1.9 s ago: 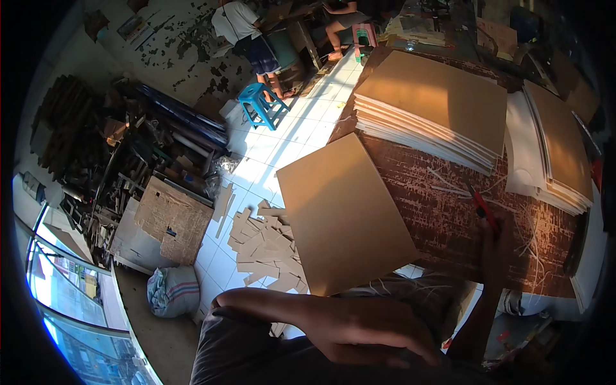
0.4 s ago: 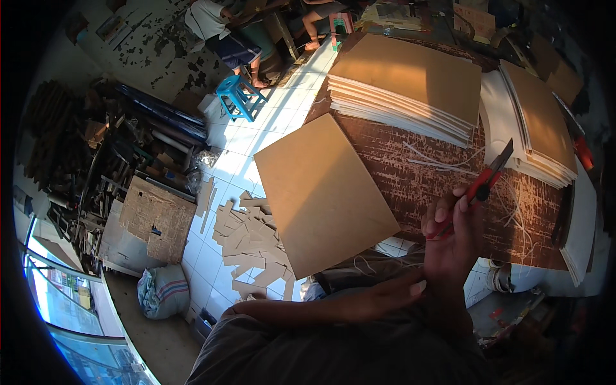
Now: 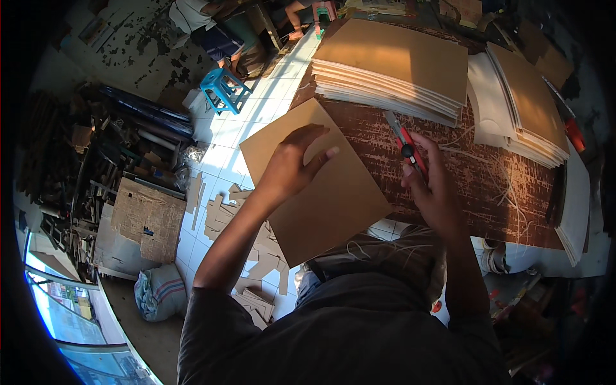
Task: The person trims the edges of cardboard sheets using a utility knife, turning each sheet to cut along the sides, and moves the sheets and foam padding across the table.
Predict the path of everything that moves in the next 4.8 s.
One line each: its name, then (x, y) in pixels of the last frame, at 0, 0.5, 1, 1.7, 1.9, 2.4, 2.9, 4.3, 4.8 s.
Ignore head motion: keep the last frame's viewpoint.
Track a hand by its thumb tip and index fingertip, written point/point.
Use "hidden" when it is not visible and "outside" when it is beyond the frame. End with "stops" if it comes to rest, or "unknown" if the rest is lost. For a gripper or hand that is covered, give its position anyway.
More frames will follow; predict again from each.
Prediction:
red utility knife: (406, 147) (333, 110) (329, 110) (335, 121) (342, 131) (361, 160) (364, 164) (383, 193) (395, 215)
left hand: (332, 154)/(325, 129) (331, 137)/(312, 112) (333, 138)/(312, 114) (337, 143)/(312, 114) (337, 142)/(313, 114) unknown
right hand: (412, 165)/(416, 135) (338, 118)/(332, 101) (334, 115)/(327, 101) (345, 126)/(333, 110) (351, 136)/(339, 118) (372, 169)/(361, 144) (375, 175)/(365, 150) (399, 220)/(388, 181) (415, 253)/(403, 211)

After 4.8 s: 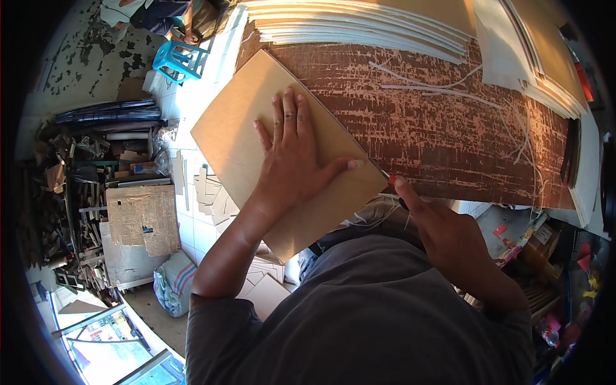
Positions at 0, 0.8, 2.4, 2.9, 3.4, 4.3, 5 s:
brown cardboard sheet: (286, 157) (284, 156) (297, 149) (293, 151) (289, 151) (281, 151) (228, 146)
red utility knife: (393, 183) (411, 209) (290, 61) (352, 68) (459, 109) (490, 138) (487, 139)
long white foam strip: hidden hidden hidden (341, 61) (400, 84) stops
left hand: (353, 163)/(294, 95) (351, 161)/(292, 94) (302, 96)/(265, 69) (299, 97)/(264, 68) unknown
right hand: (421, 226)/(403, 180) (439, 257)/(422, 213) (301, 64)/(287, 49) (367, 94)/(349, 66) (457, 134)/(453, 95) (489, 162)/(497, 128) (486, 163)/(492, 129)

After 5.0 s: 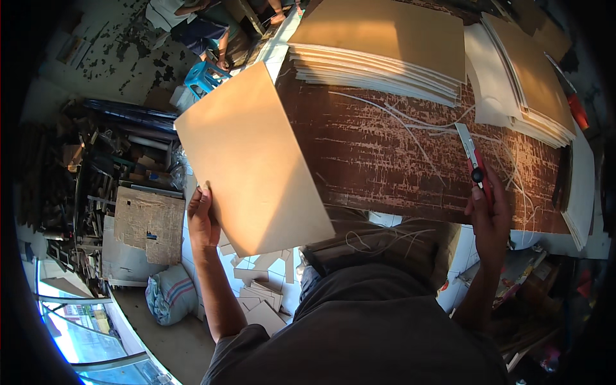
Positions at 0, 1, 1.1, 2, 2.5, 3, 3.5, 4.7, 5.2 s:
brown cardboard sheet: (254, 164) (301, 167) (300, 170) (300, 169) (300, 169) (300, 169) (301, 170) (298, 177) (300, 178)
red utility knife: (476, 170) (470, 193) (466, 192) (404, 210) (403, 210) (408, 224) (416, 216) (440, 212) (415, 182)
small foam scrap: hidden (390, 191) (390, 191) (390, 191) (390, 191) (390, 191) (400, 175) stops
left hand: (205, 188)/(213, 181) (340, 136)/(323, 125) (341, 136)/(331, 124) (355, 224)/(371, 196) (353, 221)/(372, 196) (352, 219)/(372, 194) (355, 216)/(370, 184) (351, 170)/(359, 144) (309, 125)/(292, 101)
right hand: (476, 191)/(482, 162) (470, 211)/(478, 183) (466, 211)/(476, 182) (417, 240)/(413, 201) (419, 244)/(410, 205) (428, 261)/(416, 220) (425, 247)/(427, 209) (442, 231)/(449, 198) (421, 201)/(425, 162)

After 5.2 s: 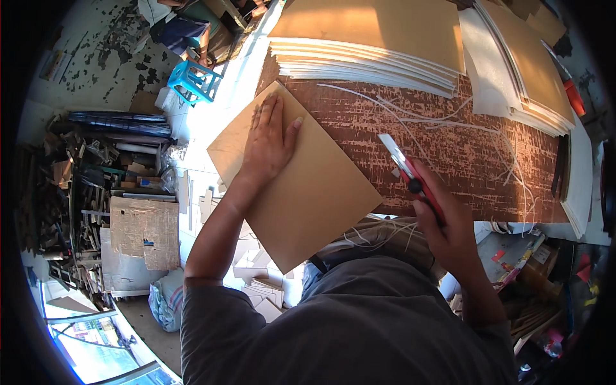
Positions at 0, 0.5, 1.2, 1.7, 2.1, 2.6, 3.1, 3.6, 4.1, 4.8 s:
red utility knife: (413, 180) (302, 91) (298, 89) (297, 91) (298, 94) (312, 108) (319, 117) (323, 121) (334, 134) (400, 174)
right hand: (420, 200)/(423, 159) (316, 99)/(300, 78) (307, 93)/(297, 80) (306, 95)/(296, 82) (305, 97)/(294, 84) (323, 115)/(308, 97) (332, 127)/(316, 104) (337, 131)/(321, 109) (348, 144)/(330, 118) (410, 202)/(403, 160)

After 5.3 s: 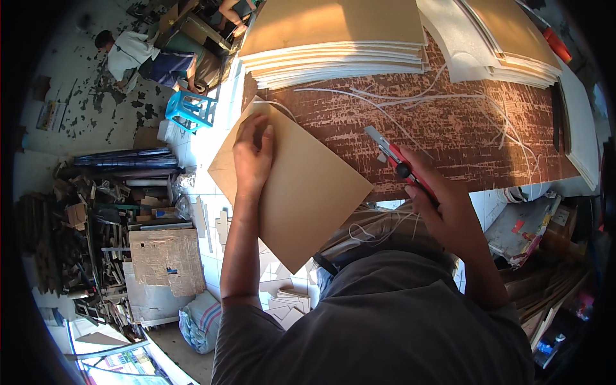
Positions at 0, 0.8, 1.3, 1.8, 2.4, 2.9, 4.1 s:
brown cardboard sheet: (287, 183) (289, 180) (289, 180) (289, 180) (280, 184) (281, 189) (262, 177)
red utility knife: (400, 167) (423, 185) (426, 180) (460, 167) (465, 173) (449, 169) (412, 173)
short white foam strip: (276, 104) (276, 107) (270, 91) (349, 68) hidden hidden hidden
left hand: (268, 128)/(261, 113) (279, 111)/(277, 106) (269, 79)/(273, 83) (333, 82)/(340, 61) (238, 140)/(221, 135) (194, 184)/(207, 177) (209, 251)/(215, 243)
right hand: (414, 192)/(407, 151) (430, 211)/(430, 169) (430, 207)/(432, 165) (456, 190)/(466, 153) (463, 194)/(474, 159) (448, 192)/(461, 155) (418, 196)/(420, 153)

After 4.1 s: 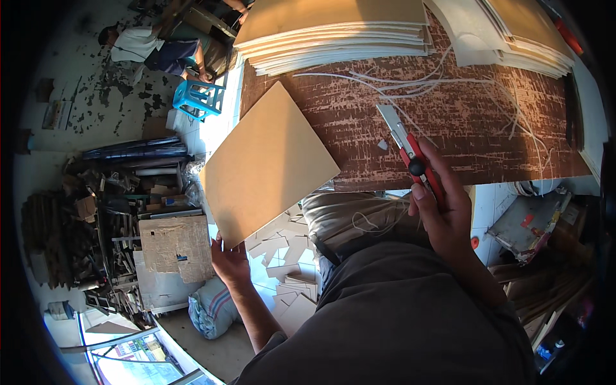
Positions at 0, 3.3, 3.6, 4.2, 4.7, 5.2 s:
brown cardboard sheet: (267, 164) (268, 148) (276, 155) (276, 155) (275, 158) (283, 157)
red utility knife: (414, 162) (445, 163) (447, 167) (426, 160) (431, 168) (418, 165)
left hand: (213, 239)/(219, 230) (235, 103)/(243, 110) (270, 106)/(259, 87) (311, 128)/(295, 94) (298, 129)/(285, 96) (210, 186)/(207, 188)
right hand: (420, 186)/(423, 141) (446, 187)/(453, 148) (446, 190)/(457, 151) (428, 185)/(434, 141) (432, 192)/(437, 150) (420, 187)/(424, 145)

